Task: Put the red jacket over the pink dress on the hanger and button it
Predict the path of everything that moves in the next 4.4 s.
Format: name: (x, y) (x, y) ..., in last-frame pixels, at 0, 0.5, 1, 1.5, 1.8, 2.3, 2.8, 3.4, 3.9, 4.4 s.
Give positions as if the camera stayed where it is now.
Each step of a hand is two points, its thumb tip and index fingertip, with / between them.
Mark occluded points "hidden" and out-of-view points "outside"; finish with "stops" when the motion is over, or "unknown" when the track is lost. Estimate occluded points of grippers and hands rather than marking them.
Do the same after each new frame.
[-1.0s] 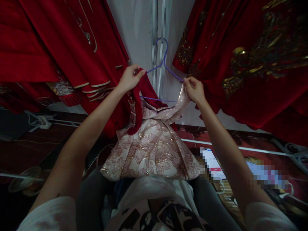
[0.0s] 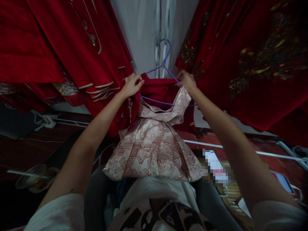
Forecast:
red jacket: (158, 92) (165, 94) (159, 94) (160, 96) (160, 97) (161, 97) (161, 97) (160, 98) (160, 105) (159, 102)
left hand: (145, 82)/(143, 83) (147, 84)/(145, 84) (146, 87)/(145, 88) (152, 95)/(157, 96) (157, 107)/(156, 103) (160, 105)/(158, 101) (159, 104)/(158, 101) (158, 105)/(160, 102) (161, 119)/(161, 120) (144, 114)/(145, 113)
right hand: (173, 80)/(178, 80) (200, 93)/(205, 85) (172, 90)/(173, 93) (159, 98)/(159, 101) (162, 104)/(161, 101) (161, 101)/(163, 98) (162, 104)/(162, 99) (163, 108)/(164, 99) (165, 116)/(167, 106) (148, 116)/(152, 108)

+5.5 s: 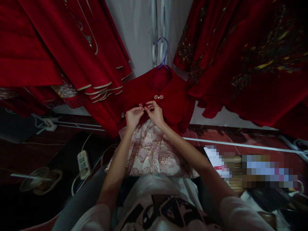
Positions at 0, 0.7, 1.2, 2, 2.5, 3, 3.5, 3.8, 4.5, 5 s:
left hand: (144, 111)/(143, 109) (146, 120)/(145, 115) (144, 124)/(142, 113) (142, 118)/(140, 118) (149, 128)/(147, 123) (148, 127)/(146, 124) (149, 127)/(147, 124) (148, 126)/(147, 123) (140, 123)/(140, 120) (149, 126)/(148, 124)
right hand: (147, 108)/(147, 105) (152, 114)/(150, 112) (159, 121)/(158, 118) (158, 127)/(158, 123) (157, 129)/(160, 124) (151, 128)/(151, 123) (151, 125)/(151, 123) (151, 124)/(152, 123) (157, 119)/(157, 117) (160, 120)/(159, 120)

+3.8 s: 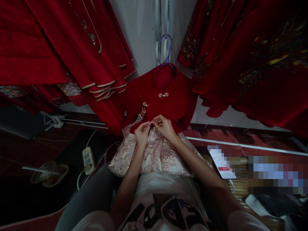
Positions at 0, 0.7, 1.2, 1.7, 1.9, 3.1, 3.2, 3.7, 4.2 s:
left hand: (151, 124)/(150, 122) (142, 121)/(142, 119) (152, 125)/(150, 122) (153, 124)/(150, 124) (152, 124)/(149, 123) (152, 125)/(149, 124) (152, 124)/(150, 125) (147, 113)/(149, 112) (148, 108)/(149, 107)
right hand: (154, 122)/(154, 121) (160, 117)/(159, 116) (163, 119)/(162, 119) (155, 125)/(155, 123) (154, 125)/(155, 123) (154, 125)/(155, 124) (154, 125)/(155, 124) (163, 128)/(163, 126) (163, 128)/(163, 126)

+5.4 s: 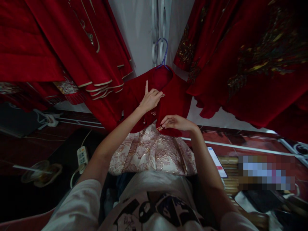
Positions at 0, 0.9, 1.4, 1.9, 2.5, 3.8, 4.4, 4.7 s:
red jacket: (160, 103) (157, 84) (160, 92) (126, 115) stops
pink brocade dress: (154, 148) (154, 148) (154, 148) (153, 136) (154, 140) (155, 138) (154, 137) (153, 135)
left hand: (161, 97)/(163, 96) (124, 83)/(124, 77) (127, 99)/(128, 96) unknown
right hand: (164, 127)/(162, 125) (181, 81)/(182, 85) (184, 81)/(186, 92) (188, 83)/(189, 86) (184, 111)/(186, 111) (202, 92)/(205, 94) (188, 80)/(187, 81) (186, 80)/(187, 82)

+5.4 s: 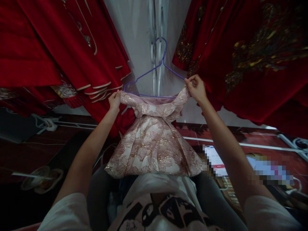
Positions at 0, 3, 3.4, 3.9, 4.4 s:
red jacket: (125, 119) (120, 102) (133, 108) (143, 95) (144, 95)
pink brocade dress: (155, 137) (154, 136) (155, 137) (153, 146) (153, 146)
left hand: (119, 90)/(121, 94) (126, 74)/(122, 75) (140, 85)/(137, 83) (134, 79)/(135, 82) (135, 80)/(136, 82)

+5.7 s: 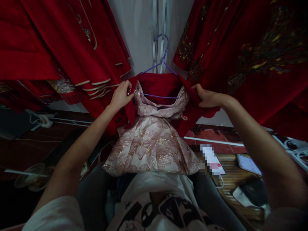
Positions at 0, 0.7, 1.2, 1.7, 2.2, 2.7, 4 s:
red jacket: (159, 89) (156, 97) (155, 96) (156, 95) (157, 94) (157, 94) (155, 99)
left hand: (134, 93)/(132, 88) (152, 98)/(154, 93) (152, 100)/(151, 98) (153, 100)/(154, 98) (156, 100)/(155, 99) (158, 101)/(158, 101) (138, 108)/(140, 108)
right hand: (196, 105)/(190, 94) (155, 100)/(156, 93) (156, 98)/(157, 94) (159, 97)/(158, 95) (158, 97)/(156, 94) (157, 99)/(157, 94) (142, 111)/(144, 106)

